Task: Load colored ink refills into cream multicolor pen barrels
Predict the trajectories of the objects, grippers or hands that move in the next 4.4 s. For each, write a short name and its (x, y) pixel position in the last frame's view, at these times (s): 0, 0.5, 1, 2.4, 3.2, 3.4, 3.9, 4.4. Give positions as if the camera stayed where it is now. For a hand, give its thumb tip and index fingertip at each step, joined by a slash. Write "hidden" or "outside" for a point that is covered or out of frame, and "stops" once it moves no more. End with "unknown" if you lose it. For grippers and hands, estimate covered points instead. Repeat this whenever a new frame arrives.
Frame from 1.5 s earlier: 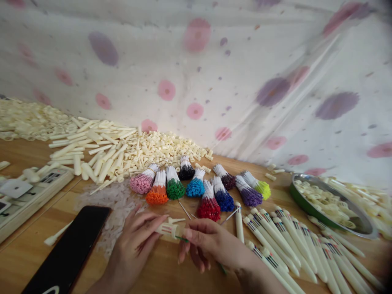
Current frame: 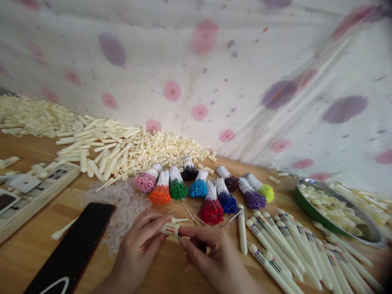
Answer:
cream slotted multicolor pen barrel: (168, 229) (170, 231) (170, 231) (170, 232) (160, 232) (161, 238) (161, 238) (158, 235)
left hand: (160, 228)/(172, 217) (162, 230)/(173, 219) (164, 231)/(174, 219) (163, 232)/(175, 219) (151, 227)/(159, 227) (154, 229)/(159, 232) (158, 230)/(161, 234) (156, 228)/(156, 229)
right hand: (180, 240)/(172, 243) (183, 237)/(177, 254) (184, 236)/(177, 248) (191, 241)/(183, 255) (170, 256)/(159, 248) (172, 262)/(161, 274) (175, 264)/(157, 259) (210, 214)/(202, 209)

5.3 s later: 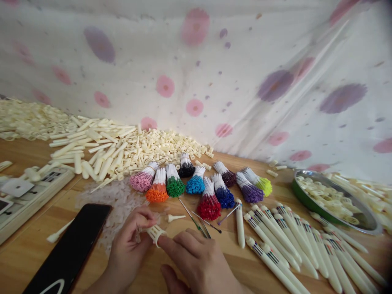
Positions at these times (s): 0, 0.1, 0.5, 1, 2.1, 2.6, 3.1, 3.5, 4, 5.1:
cream slotted multicolor pen barrel: (155, 234) (155, 234) (162, 234) (158, 229) (174, 199) (164, 197) (182, 192) (188, 190) (182, 199) (191, 214)
black ink refill: hidden hidden hidden hidden hidden hidden hidden (202, 182) (226, 200) (221, 209)
left hand: (158, 227)/(155, 230) (158, 228)/(155, 232) (155, 234)/(161, 231) (151, 232)/(158, 225) (183, 202)/(177, 200) (175, 200)/(167, 198) (191, 197)/(183, 195) (200, 194)/(193, 192) (184, 205)/(184, 197) (191, 218)/(196, 209)
right hand: (168, 262)/(157, 243) (171, 259)/(158, 248) (177, 245)/(170, 254) (171, 249)/(163, 249) (184, 163)/(187, 159) (195, 169)/(197, 166) (190, 177)/(191, 172) (201, 188)/(205, 198) (249, 195)/(247, 202) (237, 200)/(233, 207)

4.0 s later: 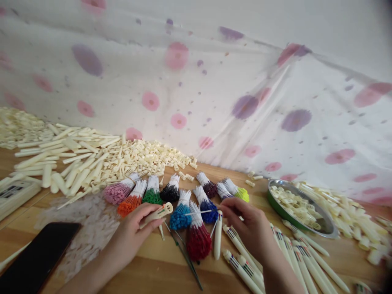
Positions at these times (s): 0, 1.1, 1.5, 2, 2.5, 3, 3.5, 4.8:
cream slotted multicolor pen barrel: (159, 213) (168, 228) (169, 230) (171, 231) (170, 231) (171, 234) (174, 243) (170, 233)
black ink refill: (201, 212) (195, 221) (188, 225) (186, 225) hidden hidden hidden hidden
left hand: (161, 219)/(162, 210) (167, 233)/(174, 223) (169, 236)/(177, 224) (169, 235)/(179, 225) (167, 236)/(179, 223) (167, 237)/(179, 226) (168, 247)/(182, 237) (182, 225)/(180, 222)
right hand: (221, 207)/(220, 213) (209, 212)/(207, 219) (198, 218)/(196, 226) (192, 219)/(187, 237) (191, 231)/(180, 231) (189, 236)/(181, 242) (192, 252)/(187, 269) (193, 209)/(192, 214)

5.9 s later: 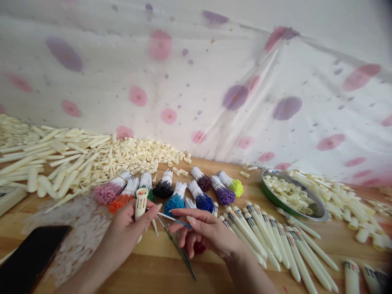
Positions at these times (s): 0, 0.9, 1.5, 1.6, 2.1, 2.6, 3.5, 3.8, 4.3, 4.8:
cream slotted multicolor pen barrel: (141, 207) (164, 226) (165, 227) (166, 228) (169, 234) (167, 232) (167, 232) (166, 236) (168, 238) (169, 235)
light blue ink refill: (174, 220) (200, 209) (200, 213) (199, 215) (186, 225) (185, 227) hidden hidden hidden hidden
left hand: (158, 206)/(153, 212) (170, 228)/(164, 230) (170, 232)/(165, 235) (170, 232)/(164, 236) (172, 239)/(167, 240) (170, 237)/(166, 237) (168, 237)/(168, 235) (167, 238)/(173, 232) (168, 242)/(173, 236) (163, 237)/(170, 235)
right hand: (189, 220)/(174, 213) (225, 201)/(226, 209) (225, 201)/(226, 211) (218, 203)/(219, 212) (192, 216)/(194, 224) (192, 216)/(185, 220) (186, 230)/(179, 234) (185, 242)/(174, 239) (189, 241)/(176, 249) (182, 241)/(176, 240)

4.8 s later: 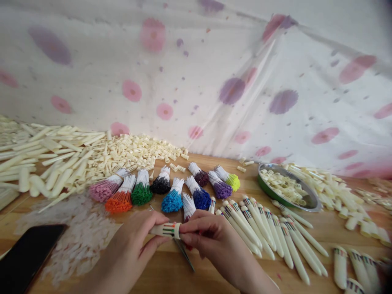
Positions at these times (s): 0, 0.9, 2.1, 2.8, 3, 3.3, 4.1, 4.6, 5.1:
cream slotted multicolor pen barrel: (166, 230) (164, 232) (168, 236) (185, 248) (172, 231) (154, 223) (178, 233) (183, 244) (186, 244)
red ink refill: hidden hidden hidden (203, 231) (199, 237) (184, 236) (219, 224) (210, 236) (205, 241)
left hand: (160, 233)/(167, 230) (155, 235)/(163, 232) (178, 223)/(179, 233) (189, 232)/(195, 237) (187, 226)/(186, 223) (175, 216)/(168, 226) (183, 239)/(179, 239) (188, 247)/(184, 247) (188, 252)/(187, 250)
right hand: (178, 235)/(172, 235) (175, 243)/(175, 245) (200, 217)/(202, 224) (214, 243)/(219, 259) (212, 255)/(218, 274) (205, 234)/(193, 243) (258, 219)/(249, 222) (236, 226)/(228, 231) (224, 231)/(215, 239)

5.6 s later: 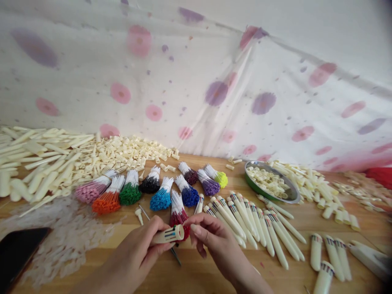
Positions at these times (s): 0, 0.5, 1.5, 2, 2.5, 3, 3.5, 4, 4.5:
cream slotted multicolor pen barrel: (169, 235) (170, 252) (169, 252) (171, 252) (174, 255) (173, 260) (173, 260) (168, 248) (155, 235)
red ink refill: (185, 230) (181, 259) hidden hidden hidden hidden hidden hidden hidden
left hand: (168, 242)/(170, 240) (165, 255)/(176, 244) (166, 254)/(172, 248) (164, 253)/(172, 247) (169, 258)/(173, 254) (172, 269)/(170, 261) (171, 268)/(170, 261) (166, 254)/(166, 250) (154, 239)/(158, 236)
right hand: (193, 225)/(185, 228) (196, 258)/(186, 255) (194, 256)/(182, 263) (191, 252)/(181, 266) (191, 255)/(186, 273) (192, 268)/(184, 270) (191, 265)/(191, 280) (196, 243)/(185, 244) (177, 243)/(173, 242)

